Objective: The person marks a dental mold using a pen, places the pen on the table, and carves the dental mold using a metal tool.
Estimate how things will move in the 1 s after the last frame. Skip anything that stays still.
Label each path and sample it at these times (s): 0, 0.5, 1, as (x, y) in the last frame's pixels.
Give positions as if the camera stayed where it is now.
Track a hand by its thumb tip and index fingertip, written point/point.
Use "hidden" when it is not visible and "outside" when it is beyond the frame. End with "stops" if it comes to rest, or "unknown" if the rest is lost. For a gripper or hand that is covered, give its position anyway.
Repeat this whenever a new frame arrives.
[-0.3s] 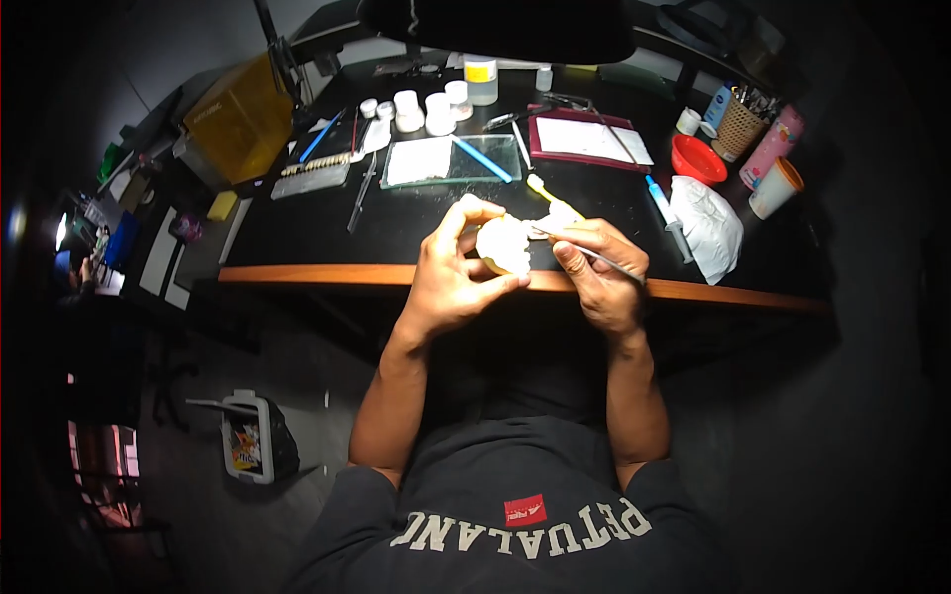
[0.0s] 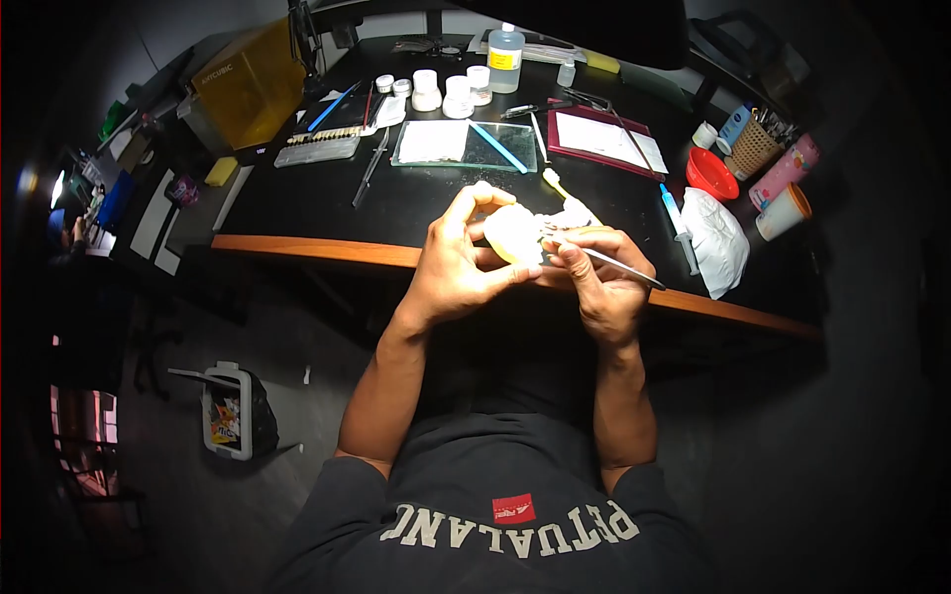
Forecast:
flat metal carving tool: (603, 258) (596, 277) (596, 288)
right hand: (565, 246)/(568, 235) (550, 259)/(563, 251) (557, 259)/(571, 258)

